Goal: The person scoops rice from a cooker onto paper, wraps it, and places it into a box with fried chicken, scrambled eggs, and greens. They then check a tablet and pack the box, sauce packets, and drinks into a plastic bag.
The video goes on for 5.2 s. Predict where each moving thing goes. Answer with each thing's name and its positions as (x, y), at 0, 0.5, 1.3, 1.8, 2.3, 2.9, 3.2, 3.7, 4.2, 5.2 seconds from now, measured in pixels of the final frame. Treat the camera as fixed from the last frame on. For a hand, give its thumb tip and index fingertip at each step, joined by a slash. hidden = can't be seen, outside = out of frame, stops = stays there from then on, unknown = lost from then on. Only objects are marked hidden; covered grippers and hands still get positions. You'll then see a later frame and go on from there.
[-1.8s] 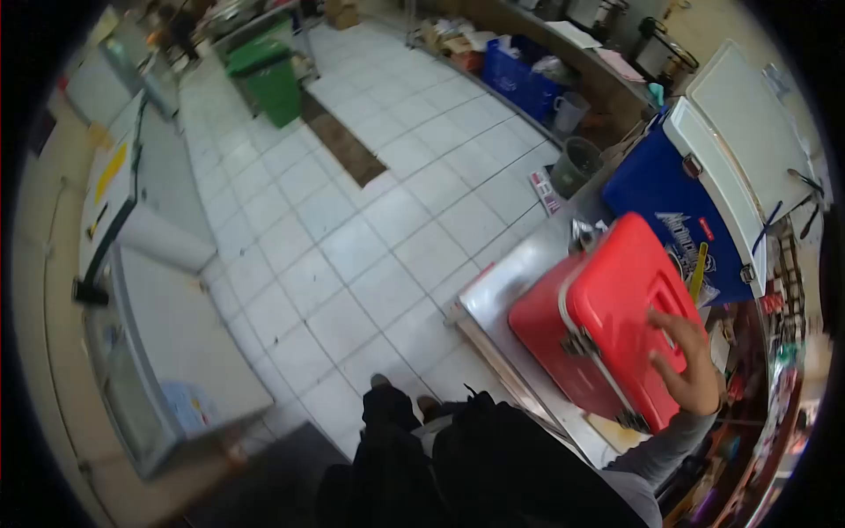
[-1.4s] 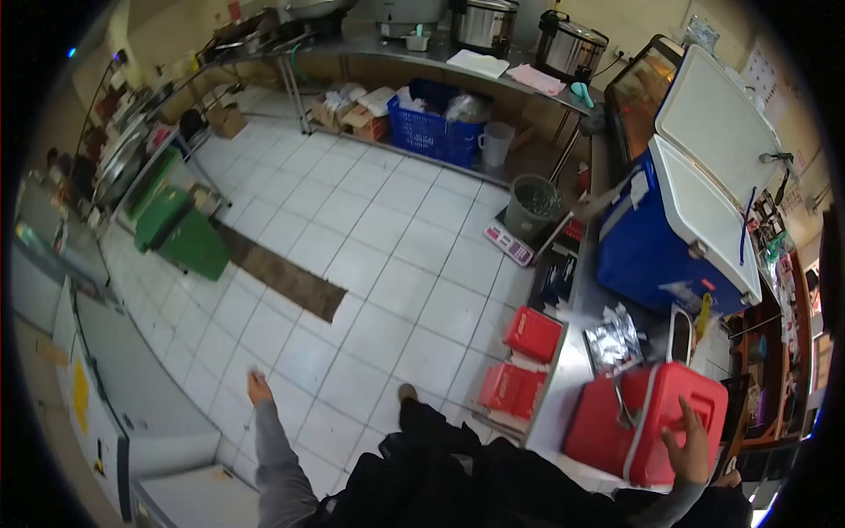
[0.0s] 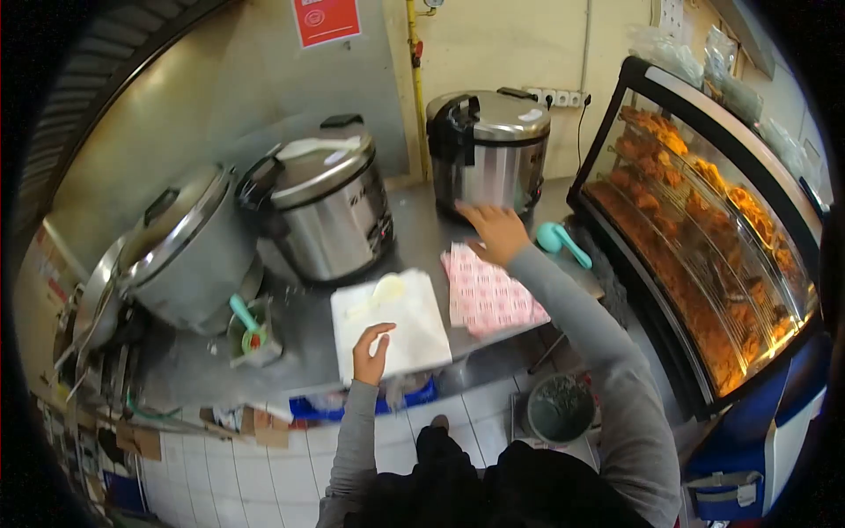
hinged steel rice cooker lid: (492, 115) (490, 108) (530, 52) stops
teal rice scoop: (557, 240) (557, 240) (557, 240) (555, 240) (486, 107) (471, 139) (482, 132) (488, 139) (486, 137) (548, 179)
left hand: (391, 337)/(396, 328) (485, 285)/(485, 270) (486, 292)/(484, 276) (456, 211)/(449, 200) (458, 130)/(448, 117) (461, 132)/(449, 119) (461, 132)/(448, 119) (461, 132)/(447, 119) (461, 133)/(447, 119) (490, 317)/(485, 294)
right hand: (475, 242)/(467, 206) (447, 124)/(449, 80) (560, 13)/(561, 19) (569, 248)/(574, 239) (494, 99)/(499, 100) (477, 128)/(479, 131) (482, 121)/(493, 124) (486, 125)/(503, 133) (490, 124)/(499, 131) (539, 177)/(547, 188)

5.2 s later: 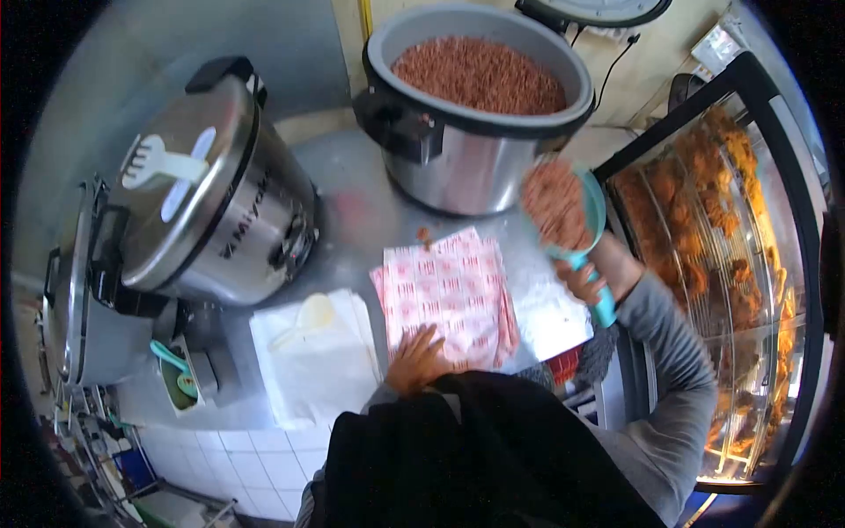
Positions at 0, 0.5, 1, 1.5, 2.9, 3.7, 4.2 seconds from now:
teal rice scoop: (576, 231) (464, 292) (526, 268) (533, 274) stops
pink printed rice wrapper: (444, 298) (444, 298) (444, 298) (445, 313) (445, 327) (446, 325) (445, 340)
portion of red rice: (556, 205) (495, 269) (453, 311) (453, 311) (454, 341) (455, 326) hidden
left hand: (442, 370)/(439, 338) (413, 390)/(417, 369) (398, 377)/(403, 370) (399, 369)/(396, 364) (406, 369)/(410, 363) (460, 369)/(484, 356) (454, 374)/(473, 362)
right hand: (561, 218)/(569, 261) (491, 303)/(500, 300) (536, 280)/(548, 280) (507, 362)/(502, 357) (509, 354)/(511, 349) (475, 301)/(469, 294) (487, 363)/(479, 347)

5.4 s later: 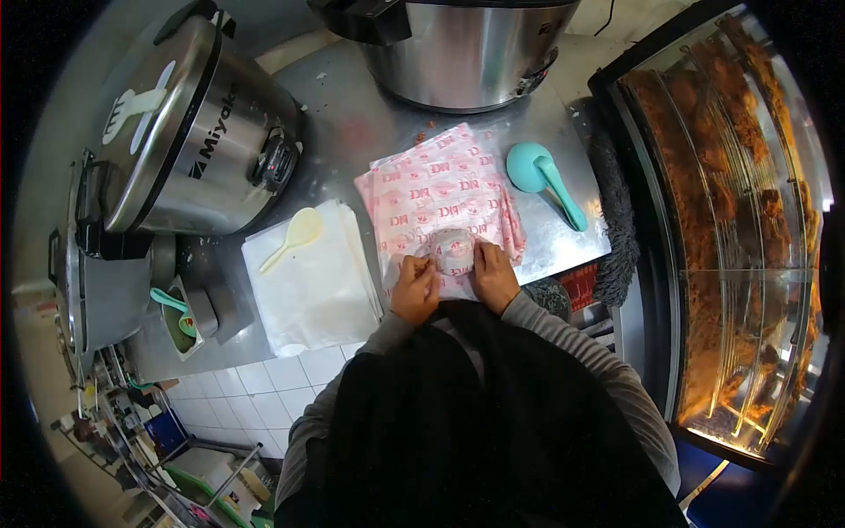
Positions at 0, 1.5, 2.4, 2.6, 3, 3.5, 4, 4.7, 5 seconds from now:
pink printed rice wrapper: (453, 252) (448, 173) (432, 178) (429, 179) (424, 205) (517, 457) outside outside outside
left hand: (438, 276)/(433, 266) (395, 166)/(440, 142) (405, 110)/(438, 110) (403, 124)/(439, 121) (390, 183)/(430, 180) (512, 447)/(543, 446) outside outside outside
right hand: (476, 267)/(476, 246) (444, 206)/(451, 138) unknown

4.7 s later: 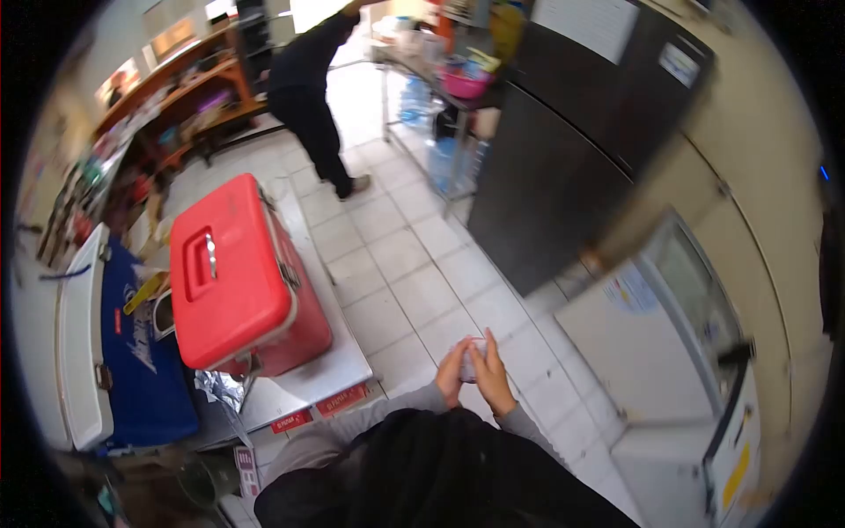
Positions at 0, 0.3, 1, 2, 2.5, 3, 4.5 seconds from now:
pink printed rice wrapper: (470, 363) (394, 253) (295, 163) (174, 190) (99, 291) (108, 317) (108, 317)
red and white takeout box: hidden hidden (99, 311) (99, 311) (99, 311) (95, 312) (73, 308)
clear plastic glove: hidden hidden hidden (80, 340) (80, 340) (80, 340) (99, 318)
left hand: (462, 340)/(475, 341) (373, 234)/(390, 233) (293, 158)/(295, 160) (184, 183)/(186, 183) (122, 254)/(120, 265) (106, 292)/(106, 298) (82, 289)/(82, 293)
right hand: (474, 349)/(484, 332) (385, 236)/(386, 218) (288, 144)/(280, 146) (166, 179)/(166, 185) (98, 270)/(91, 279) (76, 311)/(70, 315) (90, 307)/(91, 317)

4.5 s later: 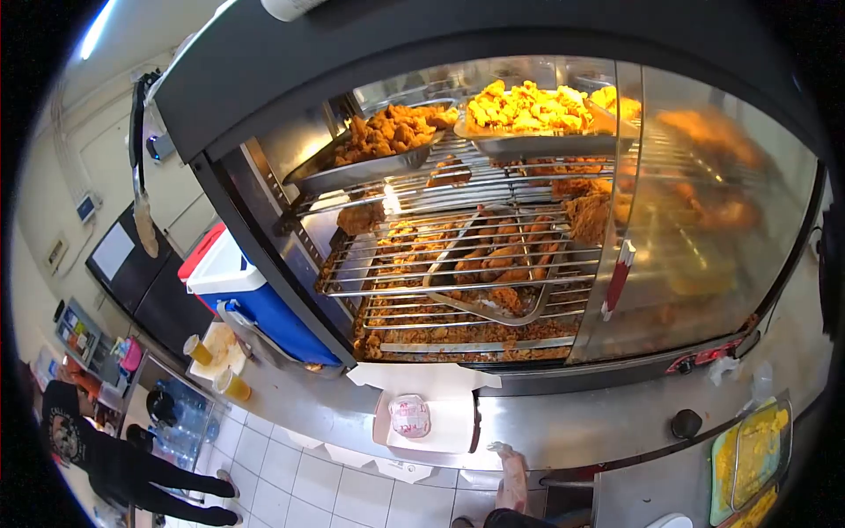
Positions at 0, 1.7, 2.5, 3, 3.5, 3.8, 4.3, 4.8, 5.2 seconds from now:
pink printed rice wrapper: (409, 416) (409, 416) (409, 416) (409, 416) (500, 438) (557, 429) (566, 429) stops
red and white takeout box: (425, 416) (425, 416) (425, 416) (434, 415) (528, 429) (579, 420) (586, 423) stops
clear plastic glove: (510, 473) (776, 368) (723, 204) (746, 233) (772, 312) (666, 435) (643, 481) (696, 456) (680, 486)
sliding glass warmer door: (693, 224) (679, 244) (634, 253) stops
piece of fried chicken: hidden (773, 210) (747, 201) (741, 204) (754, 254) (634, 405) (608, 420) stops
left hand: (498, 525)/(505, 515) (729, 305)/(756, 273) (366, 410)/(345, 396) (380, 426)/(380, 425) (474, 456)/(468, 448) (529, 452)/(521, 441) (629, 514)/(632, 484) (695, 458)/(686, 455) (702, 505)/(678, 520)
right hand: (491, 475)/(498, 455) (794, 345)/(789, 329) (704, 183)/(704, 180) (734, 202)/(733, 194) (779, 270)/(774, 262) (669, 410)/(665, 396) (647, 480)/(665, 458) unknown

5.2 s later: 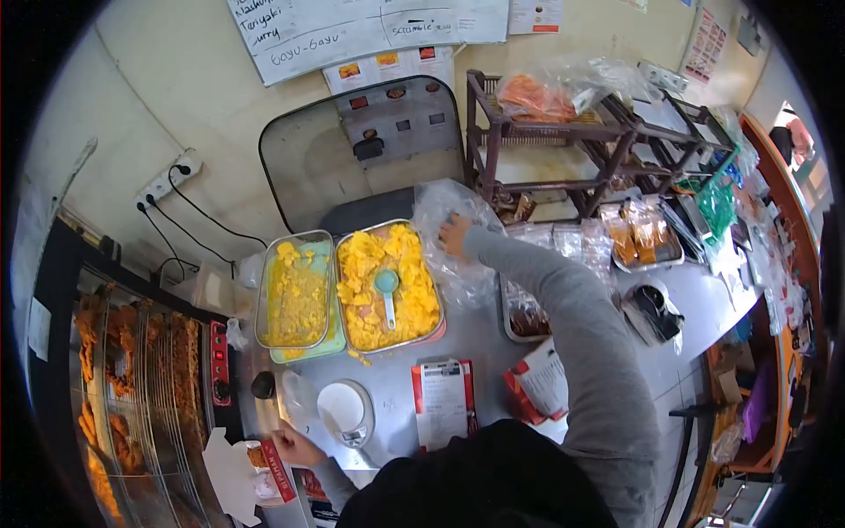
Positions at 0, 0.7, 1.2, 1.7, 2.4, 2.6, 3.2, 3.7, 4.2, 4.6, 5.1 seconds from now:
large clear plastic bag: (456, 238) (436, 211) (446, 240) (474, 256) (472, 265) (472, 265) (472, 265) hidden hidden hidden hidden
brown sauce packet: hidden hidden hidden hidden (488, 375) (313, 492) hidden hidden hidden hidden hidden
left hand: (279, 421)/(291, 438) (449, 280)/(454, 252) (435, 291)/(431, 278) (458, 265)/(459, 241) (353, 486)/(354, 479) (346, 510)/(344, 504) (420, 523)/(416, 518) (592, 460)/(595, 439) (658, 407)/(655, 392) (747, 339)/(748, 334) (732, 333)/(728, 332)
right hand: (452, 249)/(449, 241) (436, 220)/(430, 216) (459, 258)/(443, 245) (536, 213)/(537, 203) (496, 355)/(492, 346) (304, 479)/(302, 468) (500, 505)/(505, 494) (610, 510)/(611, 507) (679, 468)/(674, 467) (726, 397)/(725, 394) (726, 338)/(730, 335)

